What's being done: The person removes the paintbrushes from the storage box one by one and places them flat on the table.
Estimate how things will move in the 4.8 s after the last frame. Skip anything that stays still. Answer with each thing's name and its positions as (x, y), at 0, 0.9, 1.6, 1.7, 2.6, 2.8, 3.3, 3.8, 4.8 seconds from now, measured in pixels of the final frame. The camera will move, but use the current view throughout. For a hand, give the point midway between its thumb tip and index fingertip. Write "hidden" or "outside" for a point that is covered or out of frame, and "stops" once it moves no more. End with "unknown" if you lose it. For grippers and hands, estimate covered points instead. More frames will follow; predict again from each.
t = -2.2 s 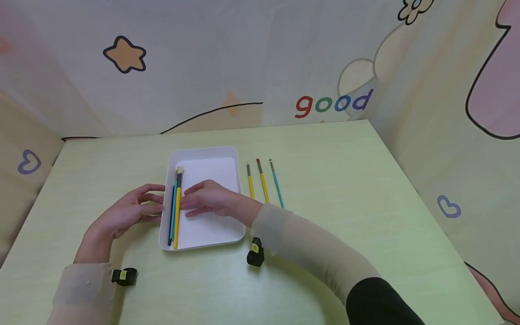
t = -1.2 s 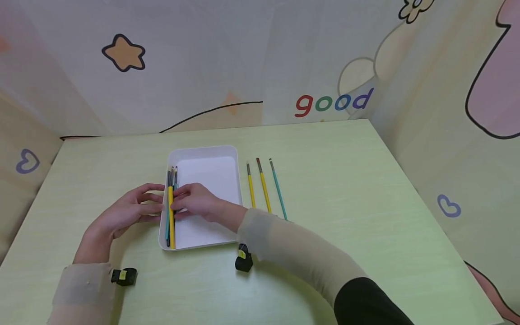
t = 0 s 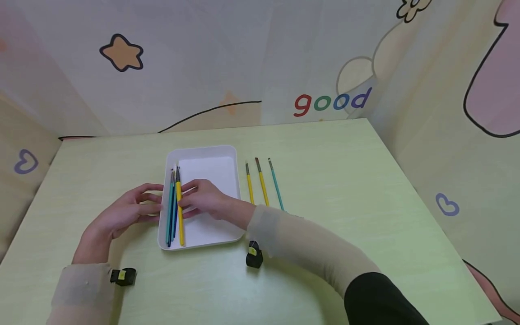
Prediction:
thick yellow paintbrush: (180, 204) (206, 199) (235, 193) (240, 192) (276, 189) (281, 189) (290, 187) stops
right hand: (187, 195) (211, 190) (238, 184) (243, 183) (276, 181) (281, 181) (289, 179) stops

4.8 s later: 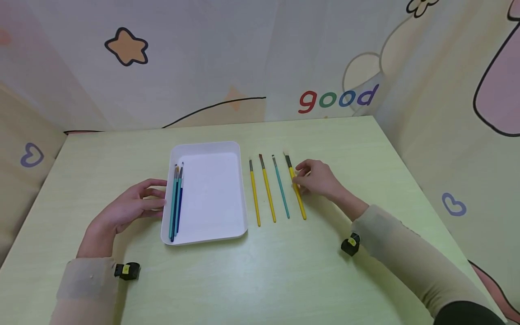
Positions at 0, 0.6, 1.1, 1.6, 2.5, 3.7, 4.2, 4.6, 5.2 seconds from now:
right hand: (294, 175) (269, 172) (241, 173) (215, 185) (192, 190) (183, 193) (182, 192) (183, 192) (189, 187)

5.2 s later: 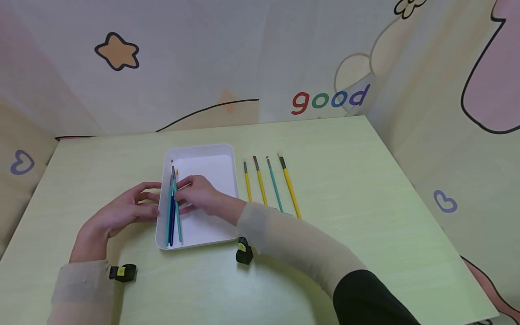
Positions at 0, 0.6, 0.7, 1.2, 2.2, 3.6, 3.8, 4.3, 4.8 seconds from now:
teal green paintbrush: (176, 201) (183, 200) (185, 198) (200, 198) (253, 191) (299, 184) (300, 183) stops
right hand: (183, 191) (189, 188) (191, 187) (204, 188) (253, 180) (296, 174) stops

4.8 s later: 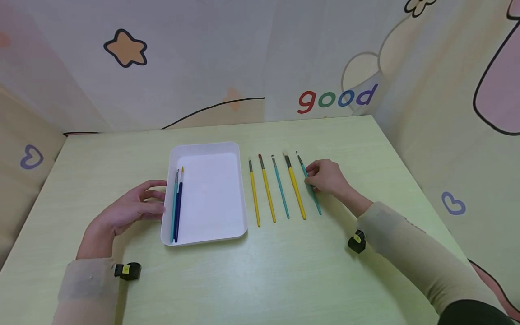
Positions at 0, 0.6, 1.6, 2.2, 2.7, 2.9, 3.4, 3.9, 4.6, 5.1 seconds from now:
right hand: (305, 175) (307, 174) (274, 164) (244, 175) (223, 179) (217, 180) (201, 185) (196, 189) (187, 192) (182, 194)

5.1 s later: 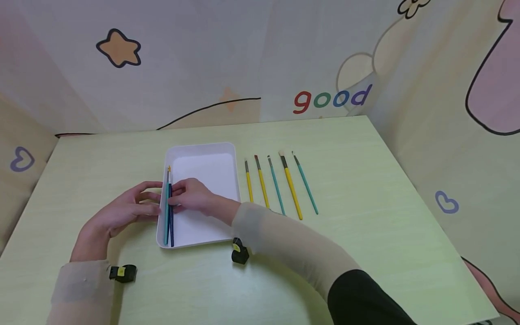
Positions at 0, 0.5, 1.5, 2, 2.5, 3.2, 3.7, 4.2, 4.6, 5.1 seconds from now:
long navy blue paintbrush: (171, 205) (171, 205) (187, 197) (206, 195) (230, 189) (266, 181) (288, 180) (307, 176) (314, 177) (320, 179)
right hand: (177, 195) (178, 194) (192, 183) (207, 183) (229, 176) (264, 169) (284, 168) (302, 164) (308, 166) (314, 170)

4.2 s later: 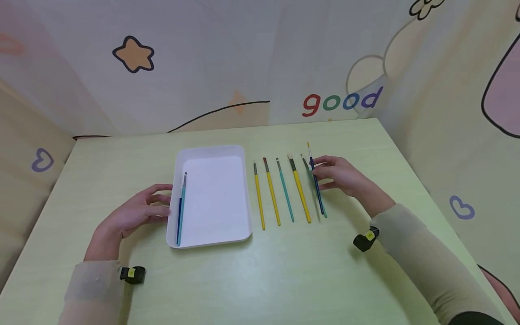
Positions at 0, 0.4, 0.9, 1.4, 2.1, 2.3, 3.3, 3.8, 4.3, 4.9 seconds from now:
long navy blue paintbrush: (315, 179) (322, 179) (329, 181) stops
right hand: (311, 167) (316, 169) (323, 172) (316, 168) (270, 168) (258, 171) (201, 197) (194, 199) (189, 202) (188, 204)

